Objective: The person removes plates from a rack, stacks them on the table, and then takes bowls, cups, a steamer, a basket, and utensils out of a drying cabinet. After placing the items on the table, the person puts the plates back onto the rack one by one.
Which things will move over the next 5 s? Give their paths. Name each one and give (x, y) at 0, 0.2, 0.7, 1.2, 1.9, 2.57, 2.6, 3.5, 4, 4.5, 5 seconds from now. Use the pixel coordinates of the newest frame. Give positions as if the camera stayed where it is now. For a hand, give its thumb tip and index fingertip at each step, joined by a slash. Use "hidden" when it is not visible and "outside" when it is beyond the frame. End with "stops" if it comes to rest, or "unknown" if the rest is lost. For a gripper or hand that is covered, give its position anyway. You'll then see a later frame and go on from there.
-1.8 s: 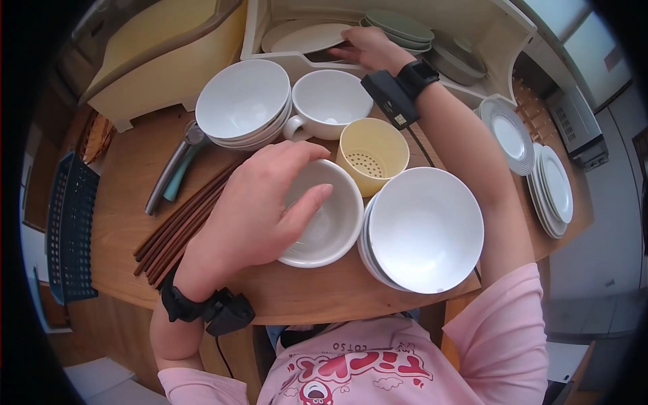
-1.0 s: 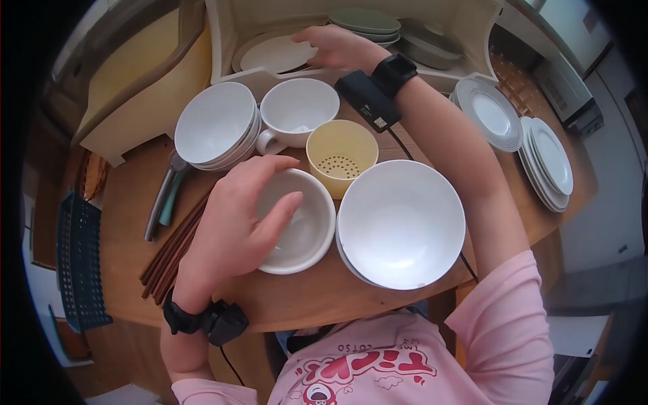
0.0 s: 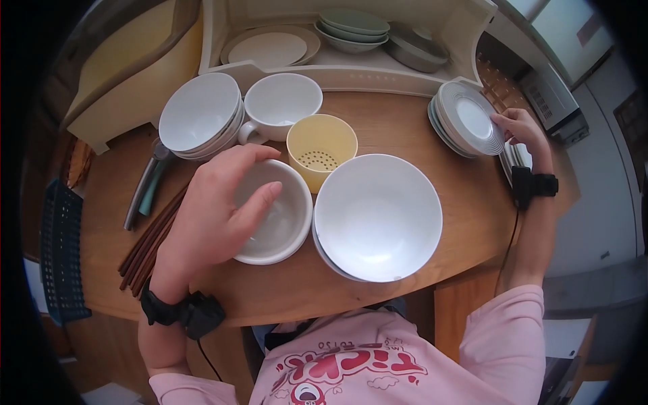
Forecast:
silver-rimmed plate: (471, 118) (475, 118) (483, 100) (386, 48) (396, 109) (367, 124) (367, 125) (369, 131) stops
white plate: hidden hidden (469, 118) (469, 118) (469, 118) (469, 118) (469, 118) (468, 116) (474, 112) (457, 87) (429, 95)
right hand: (492, 116)/(500, 125) (495, 114)/(499, 125) (512, 87)/(506, 91) (426, 34)/(418, 37) (425, 72)/(426, 79) (397, 103)/(397, 102) (397, 103)/(397, 102) (494, 107)/(502, 107) (502, 106)/(498, 111) (485, 71)/(474, 74) (460, 86)/(451, 90)

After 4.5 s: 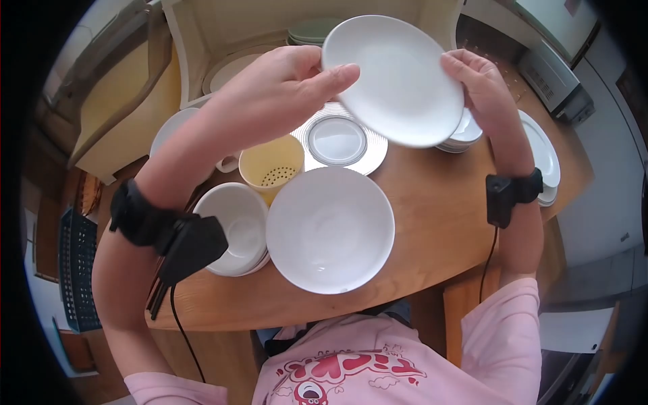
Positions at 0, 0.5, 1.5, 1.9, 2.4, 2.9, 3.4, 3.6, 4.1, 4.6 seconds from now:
silver-rimmed plate: (337, 141) (337, 141) (337, 141) (337, 141) (337, 141) (337, 141) (337, 141) (337, 141) (336, 139) (352, 82)
white plate: (394, 81) (382, 94) (290, 53) (238, 62) (243, 67) (249, 71) stops
left hand: (351, 74)/(339, 80) (348, 69)/(342, 86) (240, 43)/(244, 59) (208, 64)/(211, 75) (211, 74)/(211, 83) (213, 92)/(208, 94) (216, 79)/(208, 87) (216, 67)/(204, 67) (185, 127)/(176, 112) (194, 159)/(172, 114)
right hand: (446, 55)/(437, 61) (423, 78)/(417, 84) (435, 69)/(425, 73) (467, 69)/(467, 71) (466, 93)/(473, 93) (470, 100)/(473, 99) (413, 102)/(419, 101) (377, 146)/(385, 121) (363, 140)/(373, 117) (387, 53)/(384, 60)

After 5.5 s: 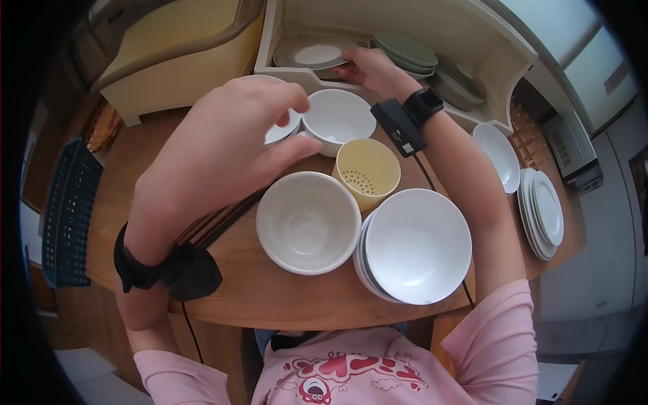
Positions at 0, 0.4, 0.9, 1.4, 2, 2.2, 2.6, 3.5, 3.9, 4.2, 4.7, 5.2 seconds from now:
shallow white dish: (497, 157) (497, 157) (497, 157) (497, 157) (496, 160) (504, 156) (472, 85) (310, 49) (314, 51) (352, 58) stops
left hand: (302, 140)/(297, 105) (317, 199)/(328, 162) (317, 195)/(328, 172) (320, 182)/(324, 163) (321, 183)/(329, 164) (316, 178)/(319, 157) (314, 177)/(316, 156) (288, 148)/(282, 127) (283, 138)/(273, 120) (272, 111)/(271, 108) (280, 109)/(271, 109) (283, 114)/(279, 104)
right hand: (342, 51)/(338, 56) (341, 56)/(337, 60) (344, 53)/(343, 56) (459, 80)/(458, 78) (511, 155)/(512, 159) (523, 141)/(522, 147) (498, 78)/(491, 85) (343, 45)/(342, 48) (342, 51)/(344, 57) (363, 56)/(366, 63) (507, 144)/(515, 144) (517, 139)/(519, 144)

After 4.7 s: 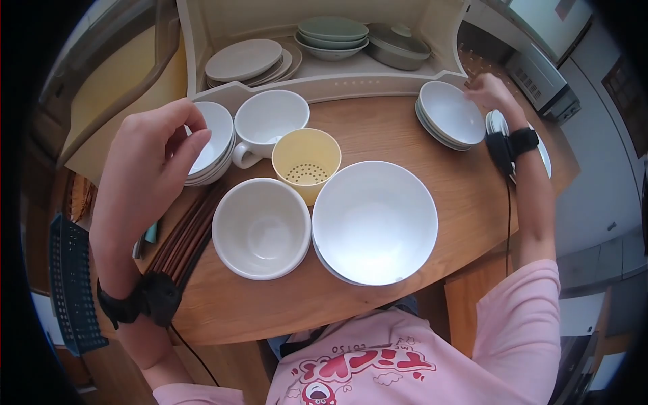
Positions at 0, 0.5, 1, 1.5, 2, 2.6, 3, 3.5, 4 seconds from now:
shallow white dish: (453, 112) (452, 98) (306, 31) (238, 52) (241, 53) (237, 66) stops
light blue saucer: hidden (451, 137) (451, 137) (451, 137) (451, 137) (451, 137) (448, 118) (451, 116) (416, 70)
left hand: (198, 134)/(191, 136) (202, 136)/(198, 129) (201, 144)/(200, 130) (194, 142)/(191, 129) (198, 146)/(196, 132) (206, 151)/(204, 134) (214, 154)/(214, 138) (217, 157)/(217, 139) (218, 158)/(217, 142)
right hand: (464, 90)/(473, 88) (473, 82)/(476, 88) (346, 23)/(349, 32) (269, 37)/(270, 37) (269, 43)/(274, 47) (379, 34)/(387, 40) (462, 113)/(469, 116) (468, 105)/(470, 109) (442, 66)/(438, 71)

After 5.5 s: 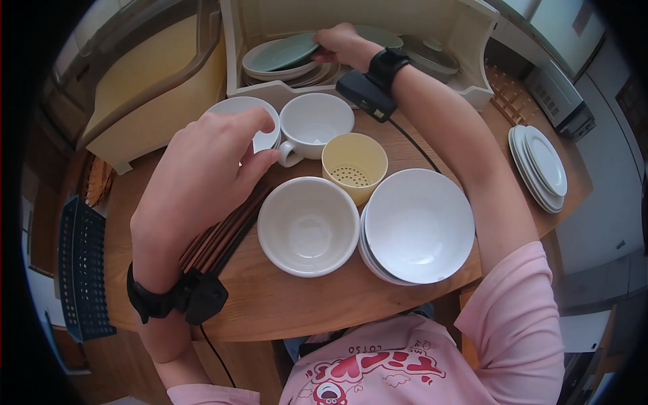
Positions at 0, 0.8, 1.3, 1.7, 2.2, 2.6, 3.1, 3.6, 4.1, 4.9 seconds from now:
small white saucer: (489, 146) (489, 146) (489, 146) (473, 137) (474, 130) (401, 69) (286, 52) (278, 53) (281, 53) (294, 54)
left hand: (265, 153)/(264, 130) (267, 156)/(265, 134) (266, 158)/(265, 138) (270, 160)/(269, 140) (269, 162)/(268, 140) (271, 162)/(270, 138) (267, 162)/(263, 136) (268, 163)/(266, 137) (268, 165)/(267, 141) (272, 168)/(274, 145)
right hand: (310, 36)/(313, 38) (305, 54)/(319, 62) (396, 46)/(410, 53) (485, 134)/(497, 139) (490, 118)/(492, 126) (420, 56)/(418, 65) (312, 42)/(311, 46) (299, 48)/(308, 57) (301, 50)/(316, 66) (365, 80)/(371, 81)

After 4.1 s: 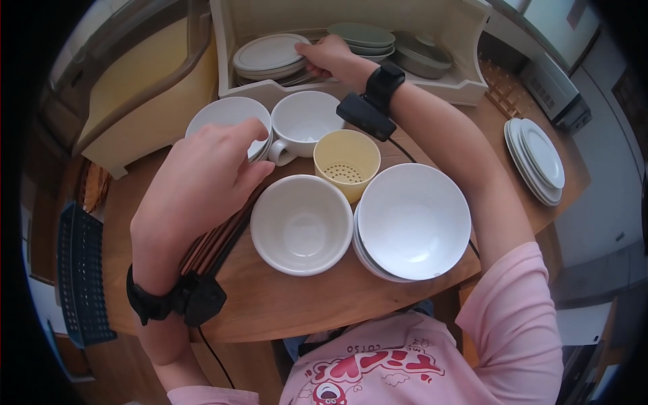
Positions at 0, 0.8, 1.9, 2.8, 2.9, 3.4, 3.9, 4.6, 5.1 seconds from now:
right hand: (292, 49)/(307, 64) (357, 77)/(363, 78) (363, 82)/(369, 81) (388, 134)/(387, 136) (387, 139)/(385, 140) (385, 143)/(383, 143) (384, 142)/(383, 143) (398, 134)/(398, 135) (394, 140)/(395, 141)

